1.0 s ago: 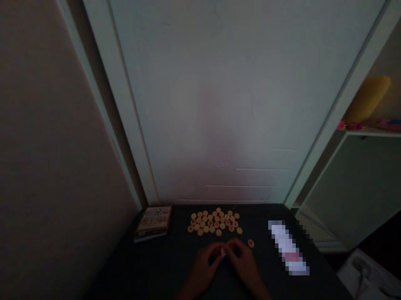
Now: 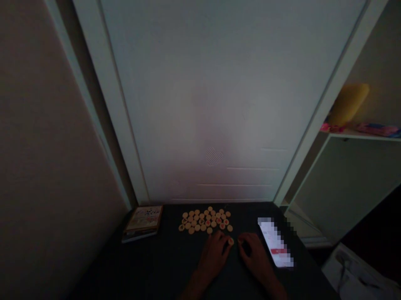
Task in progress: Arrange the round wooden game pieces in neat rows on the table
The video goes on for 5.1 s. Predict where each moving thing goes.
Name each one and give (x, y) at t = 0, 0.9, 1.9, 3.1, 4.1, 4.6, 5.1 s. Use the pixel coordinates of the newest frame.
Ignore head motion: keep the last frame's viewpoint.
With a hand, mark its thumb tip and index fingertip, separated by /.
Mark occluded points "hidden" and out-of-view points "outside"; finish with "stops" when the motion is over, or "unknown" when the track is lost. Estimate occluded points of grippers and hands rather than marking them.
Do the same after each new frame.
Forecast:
round wooden game piece: (222, 226) (222, 226) (222, 226) (216, 253) (211, 248) stops
left hand: (230, 245)/(233, 241) (231, 245)/(234, 243) (230, 246)/(233, 242) (215, 256)/(220, 247) (211, 245)/(214, 247) (212, 247)/(215, 246) (213, 251)/(216, 245)
right hand: (240, 244)/(238, 238) (241, 246)/(238, 241) (241, 245)/(238, 239) (234, 247)/(231, 244) (216, 247)/(214, 246) stops

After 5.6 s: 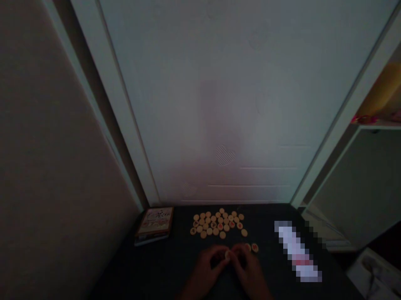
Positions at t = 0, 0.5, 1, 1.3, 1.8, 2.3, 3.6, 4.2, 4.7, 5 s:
round wooden game piece: (227, 255) (228, 254) (228, 256) (228, 254) (228, 253) (228, 256) (241, 263) (249, 259) stops
right hand: (231, 253)/(229, 254) (229, 254)/(229, 253) (230, 254)/(231, 256) (231, 253)/(231, 255) (230, 254)/(231, 256) (232, 253)/(230, 255) (244, 273)/(240, 264) (250, 269)/(246, 261) (253, 267)/(248, 259) (255, 266)/(250, 258)

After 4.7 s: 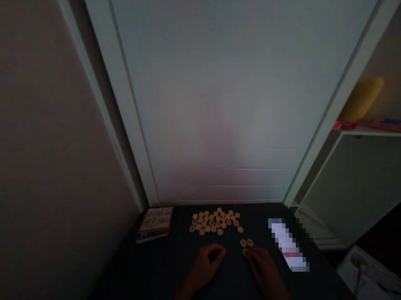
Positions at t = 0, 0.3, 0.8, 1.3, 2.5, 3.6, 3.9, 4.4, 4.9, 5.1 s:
round wooden game piece: (236, 223) (236, 223) (236, 223) (233, 231) (219, 254) (221, 254) (222, 253) (222, 258) stops
left hand: (224, 252)/(226, 253) (224, 251)/(226, 253) (230, 231)/(236, 225) (232, 237)/(236, 233) (219, 251)/(222, 247) (223, 257)/(225, 251) (223, 255)/(226, 249) (224, 261)/(226, 253) stops
right hand: (248, 259)/(244, 253) (250, 259)/(245, 252) (252, 257)/(248, 253) (254, 255)/(250, 254) (220, 258)/(218, 253) (225, 252)/(222, 253) (224, 254)/(221, 251) (225, 253)/(223, 256) (224, 254)/(221, 252) (223, 254)/(223, 256)

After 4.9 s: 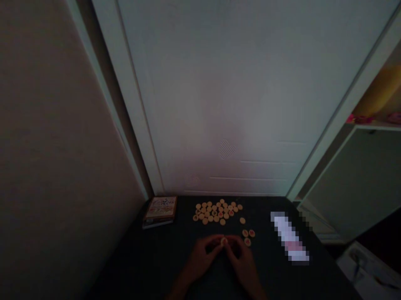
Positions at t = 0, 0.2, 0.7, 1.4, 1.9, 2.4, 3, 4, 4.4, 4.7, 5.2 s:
round wooden game piece: (224, 242) (225, 243) (224, 242) (222, 247) (227, 244) (252, 253) stops
round wooden game piece: (231, 213) (231, 213) (231, 213) (231, 213) (231, 213) (231, 213) (231, 213) (232, 212) (222, 247) (217, 253) (219, 248)
left hand: (225, 245)/(228, 239) (225, 247)/(228, 241) (225, 245)/(227, 240) (226, 249)/(228, 243) (225, 248)/(227, 240) (224, 247)/(226, 245) (223, 247)/(226, 247) (233, 222)/(237, 214) (221, 254)/(226, 250) (218, 255)/(222, 252) (221, 247)/(221, 244)
right hand: (226, 242)/(223, 240) (225, 242)/(225, 244) (227, 241)/(224, 242) (226, 243)/(226, 247) (229, 246)/(228, 243) (252, 250)/(253, 252) (254, 249)/(254, 254) (260, 249)/(258, 249) (251, 255)/(249, 253) (224, 256)/(221, 252) (220, 255)/(219, 245)

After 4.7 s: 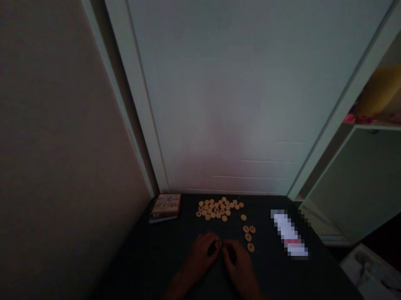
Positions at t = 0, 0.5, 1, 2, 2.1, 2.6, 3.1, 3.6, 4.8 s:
round wooden game piece: (218, 245) (220, 240) (222, 238) (222, 240) (222, 240) (223, 244) stops
left hand: (219, 248)/(223, 245) (222, 240)/(222, 238) (222, 240)/(224, 236) (223, 243)/(225, 240) (223, 244)/(225, 240) (223, 248)/(225, 242) (223, 245)/(225, 240) (224, 250)/(226, 245) (226, 247)/(227, 244)
right hand: (225, 249)/(222, 245) (221, 247)/(221, 239) (223, 244)/(221, 235) (225, 242)/(222, 241) (224, 241)/(222, 241) (224, 242)/(223, 244) (225, 242)/(222, 241) (224, 244)/(223, 246) (229, 242)/(226, 242)

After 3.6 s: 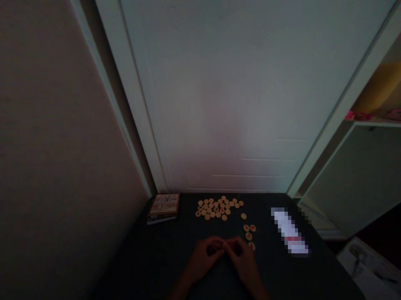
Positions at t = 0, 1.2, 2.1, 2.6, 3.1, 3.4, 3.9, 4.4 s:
round wooden game piece: (224, 246) (224, 245) (239, 227) stops
round wooden game piece: (222, 211) (222, 211) (222, 211) (223, 209) (223, 208) (223, 207) (224, 211) (222, 242)
left hand: (225, 251)/(227, 245) (227, 248)/(228, 245) (240, 230)/(241, 227) (219, 216)/(223, 211) (223, 210)/(223, 212) (223, 210)/(224, 211) (225, 214)/(225, 212) (225, 243)/(222, 243)
right hand: (225, 245)/(224, 247) (230, 242)/(227, 243) (262, 236)/(259, 234) (263, 236)/(260, 234) (263, 235)/(261, 233) (264, 235)/(261, 233) (264, 235)/(261, 232) (232, 246)/(228, 242)

